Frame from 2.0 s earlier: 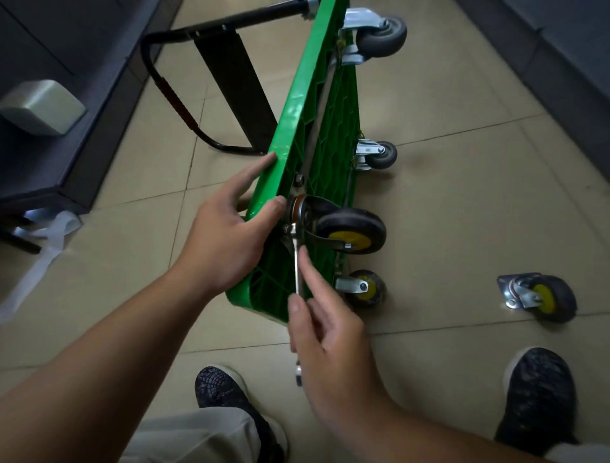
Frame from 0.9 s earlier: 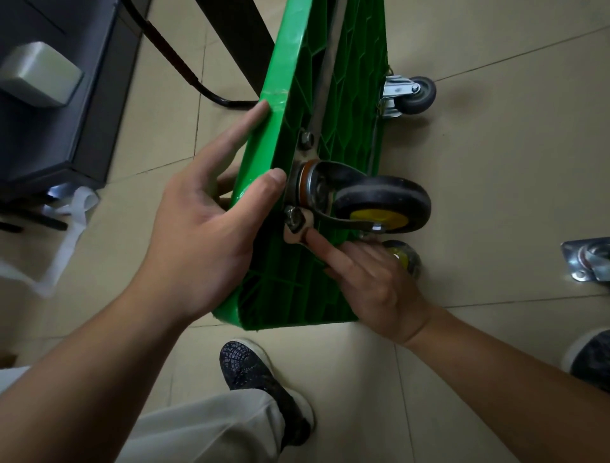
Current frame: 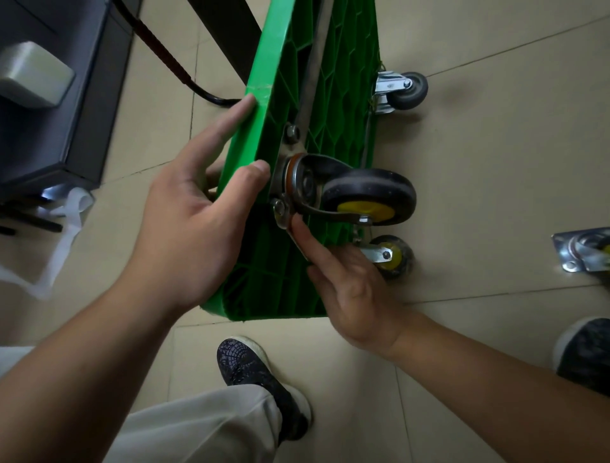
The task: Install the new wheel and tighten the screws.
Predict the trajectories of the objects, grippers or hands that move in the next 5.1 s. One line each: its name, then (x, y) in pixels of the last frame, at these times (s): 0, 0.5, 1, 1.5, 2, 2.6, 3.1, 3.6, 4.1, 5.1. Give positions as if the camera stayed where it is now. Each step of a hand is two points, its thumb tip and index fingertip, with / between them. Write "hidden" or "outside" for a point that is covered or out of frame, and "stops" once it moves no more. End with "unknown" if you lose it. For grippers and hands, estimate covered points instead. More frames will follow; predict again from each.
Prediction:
green platform trolley: (302, 113) (299, 109) (300, 98) (304, 108) (306, 116) (308, 117) (304, 111) (298, 97) (296, 102) (300, 111)
silver open-end wrench: (314, 267) (287, 301) (269, 290) (332, 292) (332, 258) (322, 264) (304, 281) (278, 290) (268, 332) (345, 278)
left hand: (257, 160)/(249, 87) (266, 158)/(252, 83) (271, 158)/(255, 80) (266, 162)/(252, 88) (265, 166)/(254, 93) (263, 162)/(252, 88) (267, 159)/(256, 86) (274, 156)/(255, 76) (269, 160)/(254, 88) (265, 160)/(250, 86)
right hand: (309, 262)/(299, 212) (284, 293)/(270, 220) (236, 304)/(247, 218) (329, 283)/(309, 237) (327, 253)/(315, 208) (314, 255)/(304, 211) (295, 296)/(293, 226) (256, 277)/(267, 196) (235, 359)/(250, 242) (335, 268)/(320, 230)

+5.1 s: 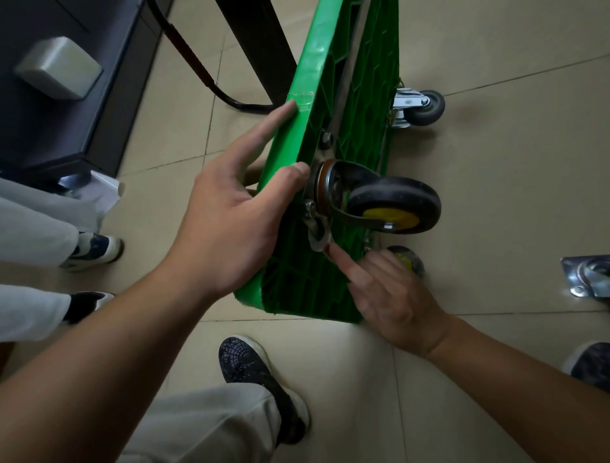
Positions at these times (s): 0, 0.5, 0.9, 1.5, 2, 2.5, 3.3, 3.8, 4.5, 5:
green platform trolley: (335, 119) (336, 120) (337, 120) (339, 120) (340, 122) (338, 120) (337, 118) (342, 119) (347, 130) (344, 127)
silver open-end wrench: (359, 282) (352, 258) (332, 269) (333, 266) (335, 267) (323, 287) (307, 304) (313, 317) (358, 297) (343, 290)
left hand: (298, 161)/(290, 92) (297, 162)/(293, 93) (296, 160)/(292, 91) (294, 160)/(293, 93) (294, 160)/(291, 93) (299, 161)/(294, 95) (297, 159)/(289, 91) (300, 160)/(294, 94) (297, 212)/(308, 112) unknown
right hand: (349, 272)/(339, 233) (341, 250)/(333, 210) (326, 270)/(323, 224) (325, 267)/(320, 220) (328, 267)/(328, 220) (318, 300)/(320, 236) (285, 310)/(289, 247) (297, 331)/(312, 255) (354, 304)/(356, 256) (337, 290)/(337, 249)

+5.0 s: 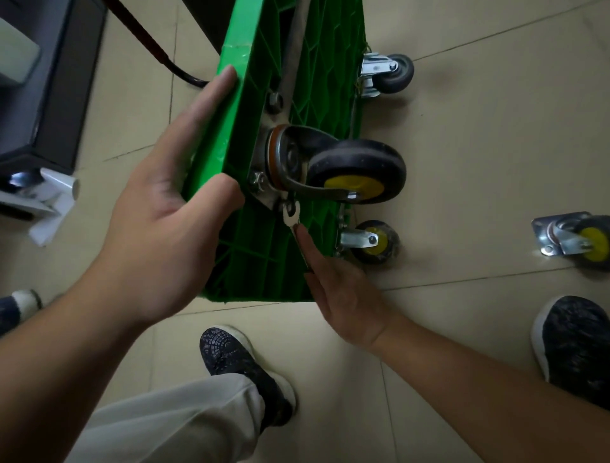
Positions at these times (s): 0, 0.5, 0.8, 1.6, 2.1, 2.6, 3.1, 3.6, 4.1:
green platform trolley: (283, 81) (283, 80) (279, 74) (280, 76) (282, 80) (283, 84) (282, 73) (276, 70) (274, 76)
silver open-end wrench: (311, 269) (307, 271) (275, 269) (351, 283) (334, 262) (327, 248) (296, 278) (271, 299) (352, 275)
right hand: (305, 270)/(300, 226) (305, 279)/(301, 225) (262, 278)/(249, 217) (347, 274)/(335, 233) (329, 261)/(314, 220) (322, 232)/(306, 201) (288, 284)/(293, 218) (260, 291)/(252, 234) (345, 273)/(342, 228)

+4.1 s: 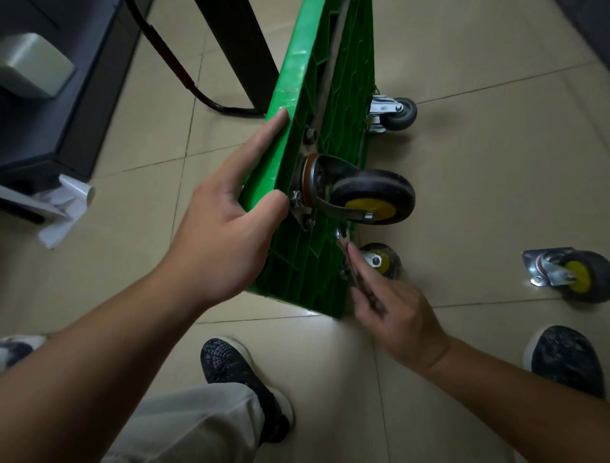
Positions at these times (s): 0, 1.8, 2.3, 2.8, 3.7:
silver open-end wrench: (362, 286) (336, 276) (335, 274) (334, 273) (311, 285)
right hand: (355, 285)/(355, 243) (330, 266)/(323, 233) unknown

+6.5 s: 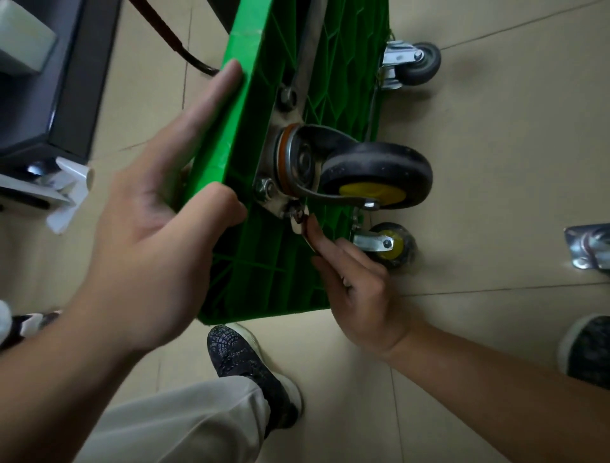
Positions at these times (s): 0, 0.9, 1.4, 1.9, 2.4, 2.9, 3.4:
green platform trolley: (298, 76) (259, 57) (199, 105) (207, 100) (188, 142) (175, 159) (185, 160)
silver open-end wrench: (326, 263) (410, 327) (276, 123) (241, 102) (173, 153) (117, 135) (112, 115)
left hand: (235, 207)/(233, 72) (207, 233)/(190, 77) (158, 235)/(105, 102) (118, 228)/(107, 125) (103, 235)/(89, 163) (112, 244)/(81, 167) (114, 247)/(87, 163)
right hand: (322, 253)/(319, 215) (421, 315)/(352, 300) (330, 103)/(218, 116) (279, 95)/(194, 104) (188, 136)/(135, 156) (115, 153)/(110, 167) (106, 136)/(110, 146)

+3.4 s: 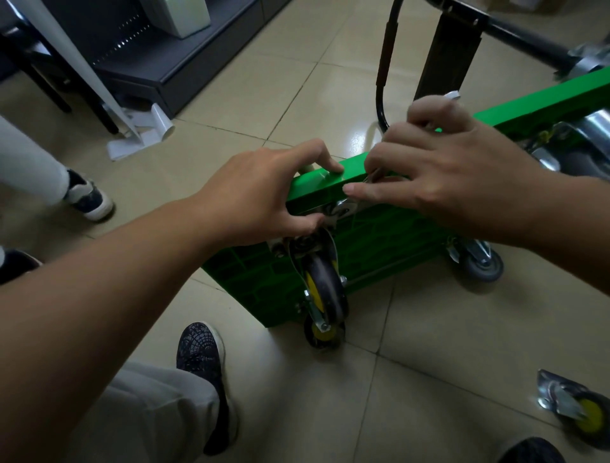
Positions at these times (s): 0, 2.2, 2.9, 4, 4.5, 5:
green platform trolley: (410, 200) (416, 189) (426, 192) (418, 193) (418, 194) (411, 195)
silver open-end wrench: (391, 160) (320, 169) (394, 220) (363, 242) (353, 236) (358, 228)
left hand: (327, 221)/(336, 167) (329, 216)/(309, 179) (347, 230)/(338, 164) (340, 230)/(334, 162) (350, 182)/(344, 155) (313, 177)/(344, 159)
right hand: (393, 171)/(358, 167) (312, 158)/(309, 140) (435, 219)/(435, 219) (373, 244)/(369, 245) (362, 236)/(357, 237) (372, 228)/(373, 233)

